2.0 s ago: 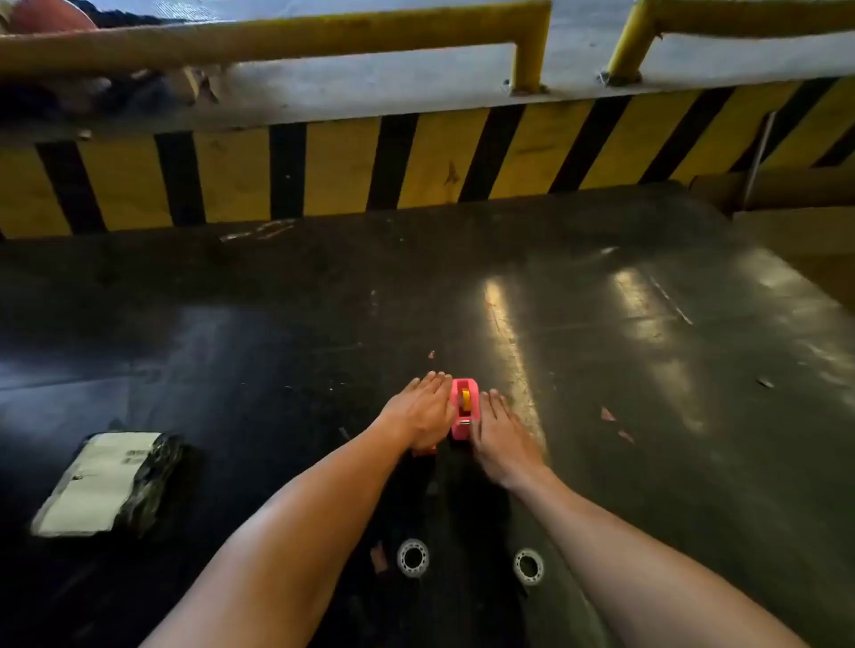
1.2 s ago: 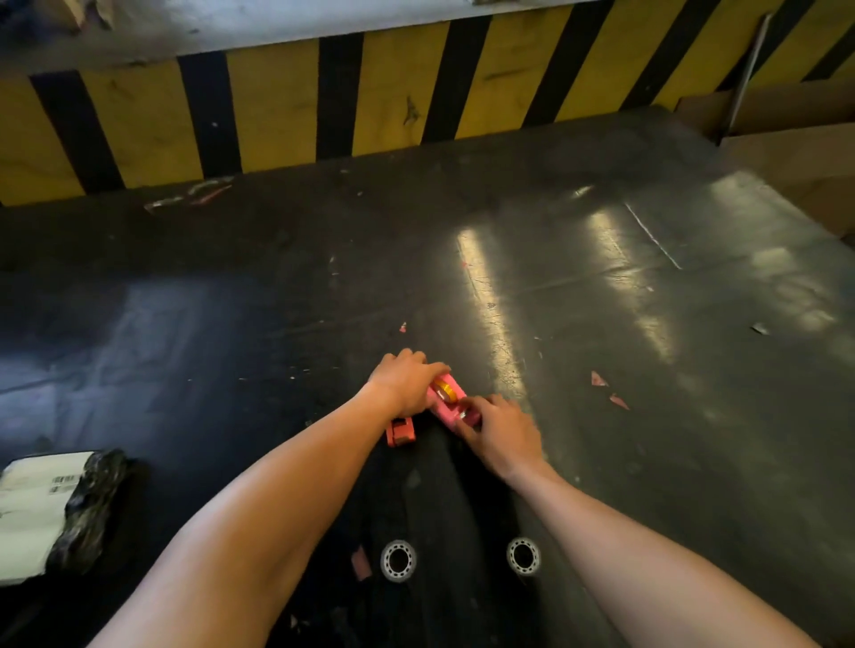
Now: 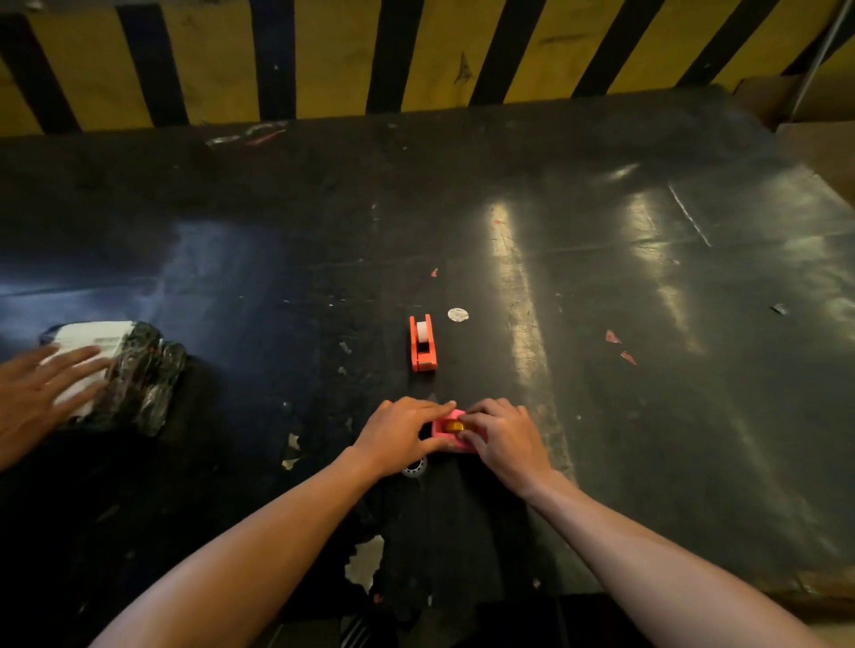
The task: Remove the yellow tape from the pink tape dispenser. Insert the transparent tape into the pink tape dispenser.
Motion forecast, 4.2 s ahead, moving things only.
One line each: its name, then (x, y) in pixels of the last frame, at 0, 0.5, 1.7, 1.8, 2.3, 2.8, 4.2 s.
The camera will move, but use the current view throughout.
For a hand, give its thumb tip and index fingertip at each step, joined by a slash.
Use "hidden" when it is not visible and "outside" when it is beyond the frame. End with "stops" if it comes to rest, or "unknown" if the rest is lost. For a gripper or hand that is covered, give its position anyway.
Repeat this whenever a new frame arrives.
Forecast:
pink tape dispenser: (454, 432) (453, 431) (468, 444) stops
yellow tape roll: (454, 426) (455, 424) (483, 448) (496, 440) (564, 458) hidden (571, 458)
transparent tape roll: (520, 472) (520, 472) (520, 472) (520, 472) (520, 472) (520, 470) (468, 450)
left hand: (455, 442)/(455, 398) (451, 441)/(453, 398) (482, 458)/(489, 433) (477, 457)/(483, 435) (473, 472)/(475, 458) (467, 479)/(469, 464) (461, 463)/(460, 444)
right hand: (463, 433)/(460, 421) (465, 436)/(466, 425) (492, 445)/(485, 448) (499, 441)/(495, 443) (568, 468)/(562, 456) (535, 473)/(528, 455) (466, 465)/(462, 433)

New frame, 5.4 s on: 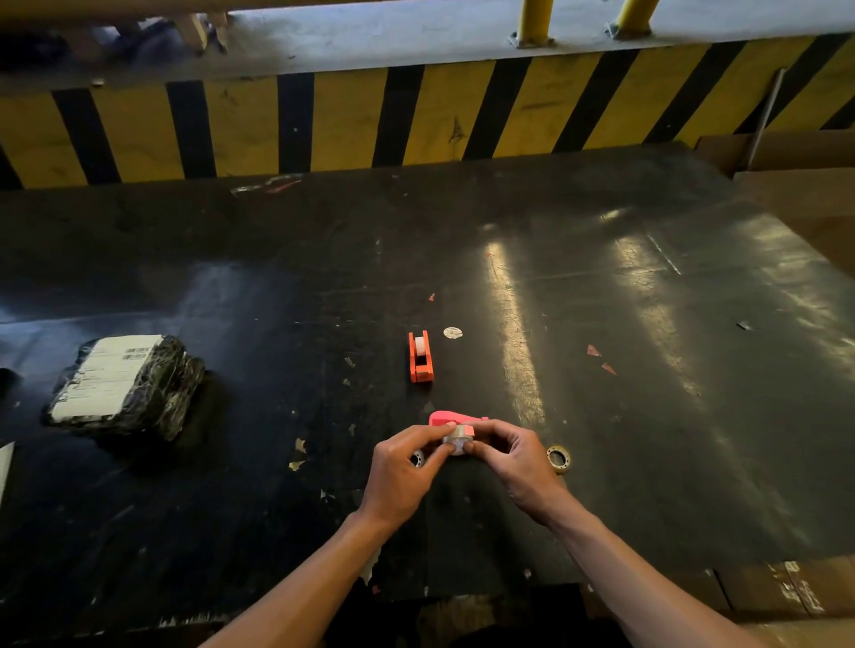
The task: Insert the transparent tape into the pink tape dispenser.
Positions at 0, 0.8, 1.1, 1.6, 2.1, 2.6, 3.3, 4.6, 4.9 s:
transparent tape roll: (460, 438) (474, 436) (460, 418) (450, 416) (448, 417) (449, 424) (449, 424) (457, 426) (456, 426)
left hand: (448, 446)/(450, 422) (439, 436)/(439, 391) (441, 433)/(448, 405) (442, 439)/(444, 405) (443, 442)/(443, 406) (443, 436)/(445, 408) (446, 431)/(447, 412) (445, 433)/(444, 411) (432, 427)/(427, 398)
right hand: (460, 444)/(456, 427) (477, 440)/(470, 420) (466, 428)/(459, 413) (456, 431)/(458, 425) (452, 426)/(458, 430) (453, 414)/(459, 413) (456, 411)/(458, 421) (495, 442)/(489, 420) (483, 454)/(482, 418)

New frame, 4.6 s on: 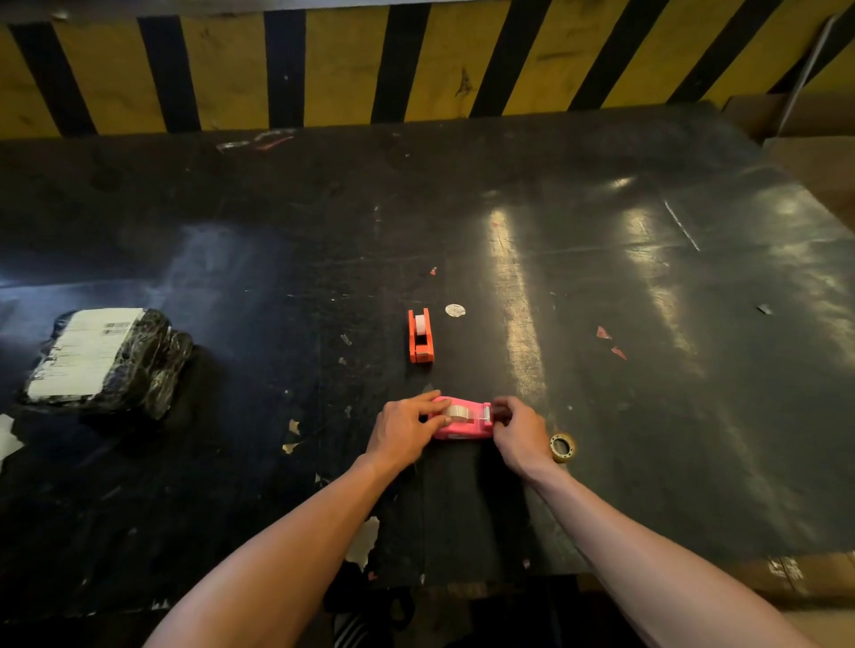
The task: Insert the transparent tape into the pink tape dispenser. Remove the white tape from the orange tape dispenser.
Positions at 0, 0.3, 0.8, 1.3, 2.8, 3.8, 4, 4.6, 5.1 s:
pink tape dispenser: (462, 418) (462, 417) (477, 353) (473, 316) (479, 328) stops
transparent tape roll: (458, 413) (456, 412) (479, 348) (475, 311) (481, 320) stops
white tape roll: (419, 325) (419, 325) (419, 325) (419, 325) (436, 416) (417, 410) (419, 413) (442, 410) (423, 436)
orange tape dispenser body: (421, 337) (421, 337) (421, 337) (421, 337) (439, 432) (421, 427) (424, 428) (447, 429) (439, 450)
orange dispenser side cover: (412, 337) (412, 337) (412, 337) (412, 337) (424, 431) (405, 427) (407, 428) (340, 449) (325, 461)
left hand: (446, 419)/(445, 395) (432, 412)/(427, 381) (371, 426)/(353, 393) (369, 427)/(352, 394) (423, 423)/(425, 417) (404, 414)/(404, 405) (404, 417)/(405, 409) (350, 460)/(343, 447) (423, 441)/(419, 418)
right hand: (497, 429)/(492, 406) (484, 441)/(484, 403) (467, 380)/(499, 370) (458, 339)/(499, 334) (443, 425)/(447, 406) (421, 420)/(426, 395) (425, 420)/(427, 396) (447, 419)/(450, 400) (439, 444)/(435, 423)

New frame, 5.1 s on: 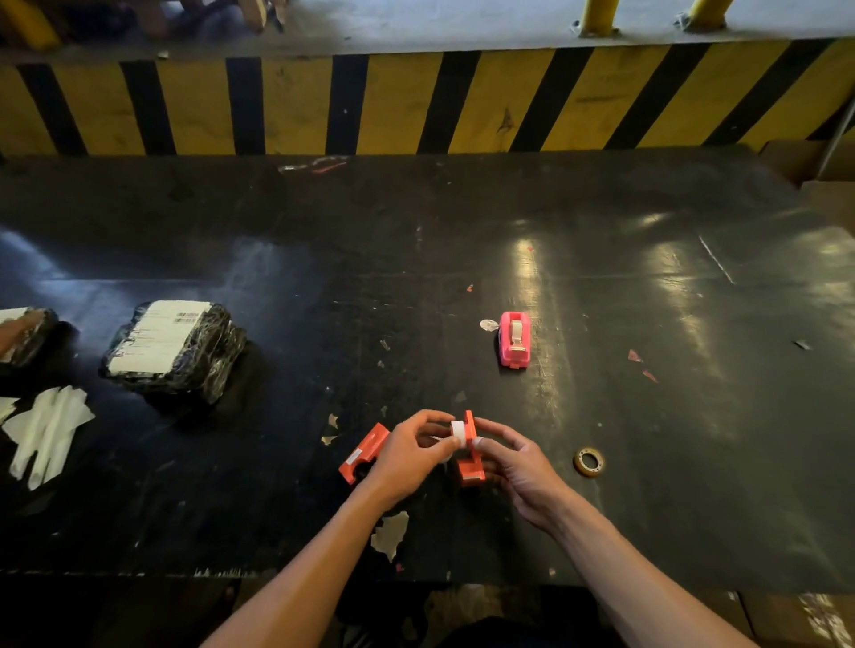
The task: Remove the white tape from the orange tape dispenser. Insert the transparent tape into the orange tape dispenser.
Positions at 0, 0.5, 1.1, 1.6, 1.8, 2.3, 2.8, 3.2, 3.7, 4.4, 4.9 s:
transparent tape roll: (439, 447) (439, 447) (440, 454) (447, 432) (442, 423) (472, 412) (474, 416) (475, 415) (472, 427) (461, 432) (459, 436)
white tape roll: (458, 433) (419, 487) stops
orange tape dispenser body: (472, 450) (500, 451) (502, 454) (481, 451) (480, 449) (478, 437) (471, 440) (473, 438) (471, 445) (461, 450) (461, 454)
orange dispenser side cover: (363, 453) (363, 453) (363, 453) (363, 453) (363, 453) (363, 453) (363, 453) (375, 452) (388, 450) (440, 445) (439, 451)
left hand: (458, 438)/(454, 417) (433, 483)/(431, 452) (437, 444)/(441, 440) (449, 435)/(449, 428) (448, 427)/(448, 419) (465, 410)/(472, 410) (469, 432)/(471, 396) (415, 417)/(413, 387) (399, 443)/(393, 416) (448, 433)/(442, 412) (450, 436)/(444, 417)
right hand: (473, 442)/(470, 423) (501, 443)/(501, 429) (505, 444)/(505, 430) (485, 444)/(482, 429) (484, 442)/(482, 429) (482, 425)/(486, 418) (478, 424)/(474, 419) (481, 426)/(475, 418) (477, 437)/(473, 425) (465, 443)/(461, 422) (465, 447)/(459, 426)

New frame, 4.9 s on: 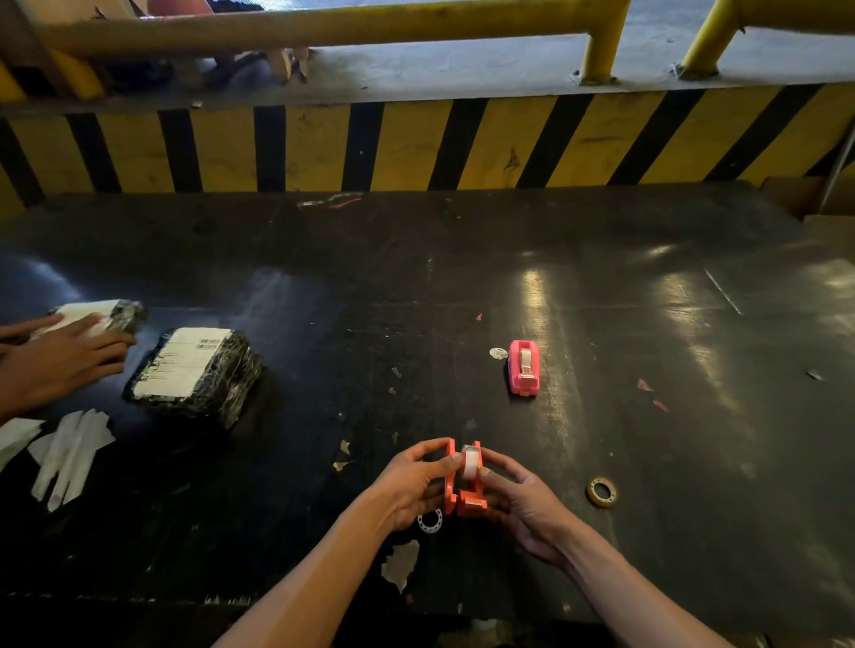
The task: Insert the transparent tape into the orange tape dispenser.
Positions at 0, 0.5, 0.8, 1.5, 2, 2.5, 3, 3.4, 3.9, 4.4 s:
transparent tape roll: (470, 462) (472, 457) (481, 459) (480, 477) (460, 446) stops
orange tape dispenser body: (472, 481) (473, 480) (482, 482) (489, 492) (470, 452) (465, 455) (472, 455) stops
orange dispenser side cover: (450, 477) (457, 476) (464, 475) (477, 496) (460, 458) (460, 461) (465, 463) stops
left hand: (461, 462)/(455, 443) (463, 454)/(461, 443) (459, 477)/(461, 446) (480, 502)/(482, 455) (471, 459)/(464, 437) (467, 463)/(459, 446) stops
right hand: (476, 473)/(470, 453) (480, 463)/(469, 450) (486, 465)/(476, 454) (496, 477)/(486, 475) (462, 438)/(475, 445) (476, 436)/(479, 441) (476, 441)/(484, 436) (479, 452)/(484, 452) (476, 453)/(482, 458) (501, 446)/(499, 456)

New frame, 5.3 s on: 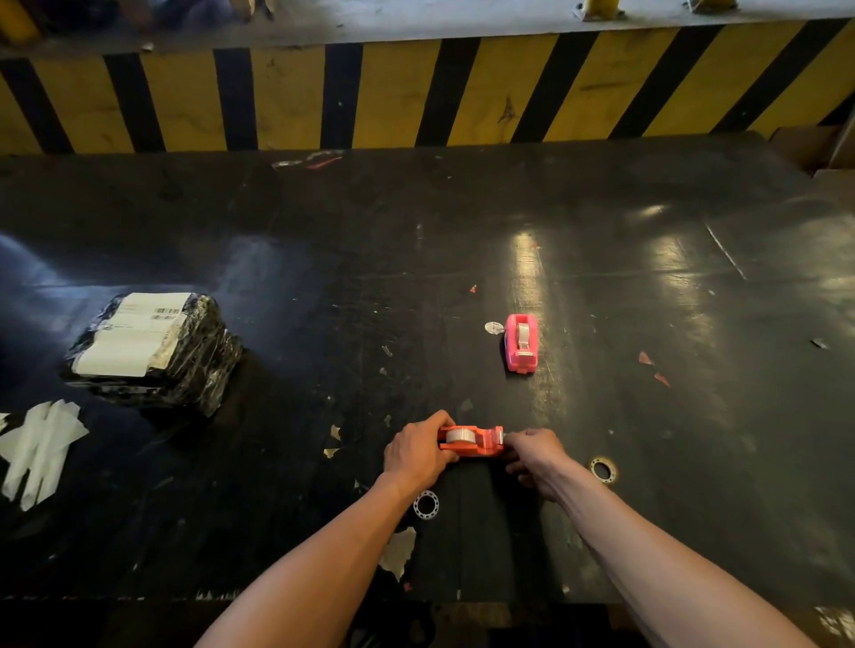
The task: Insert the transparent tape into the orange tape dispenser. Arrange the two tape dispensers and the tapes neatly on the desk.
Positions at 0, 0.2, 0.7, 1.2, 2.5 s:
yellow tape roll: (603, 470) (603, 470) (603, 470) hidden (465, 425)
transparent tape roll: (460, 436) (460, 435) (459, 431) (463, 346) (460, 330)
white tape roll: (426, 504) (426, 504) (426, 504) (426, 504) (398, 407)
orange tape dispenser body: (472, 441) (472, 440) (465, 439) (463, 354) (460, 340)
orange dispenser side cover: (468, 450) (467, 450) (455, 446) (456, 356) (453, 340)
left hand: (461, 454)/(455, 426) (461, 453)/(455, 425) (401, 436)/(386, 399) (397, 432)/(379, 400) (405, 418)/(400, 388)
right hand: (499, 438)/(503, 450) (497, 446)/(506, 436) (473, 465)/(481, 439) (450, 379)/(475, 360) (459, 439)/(460, 412)

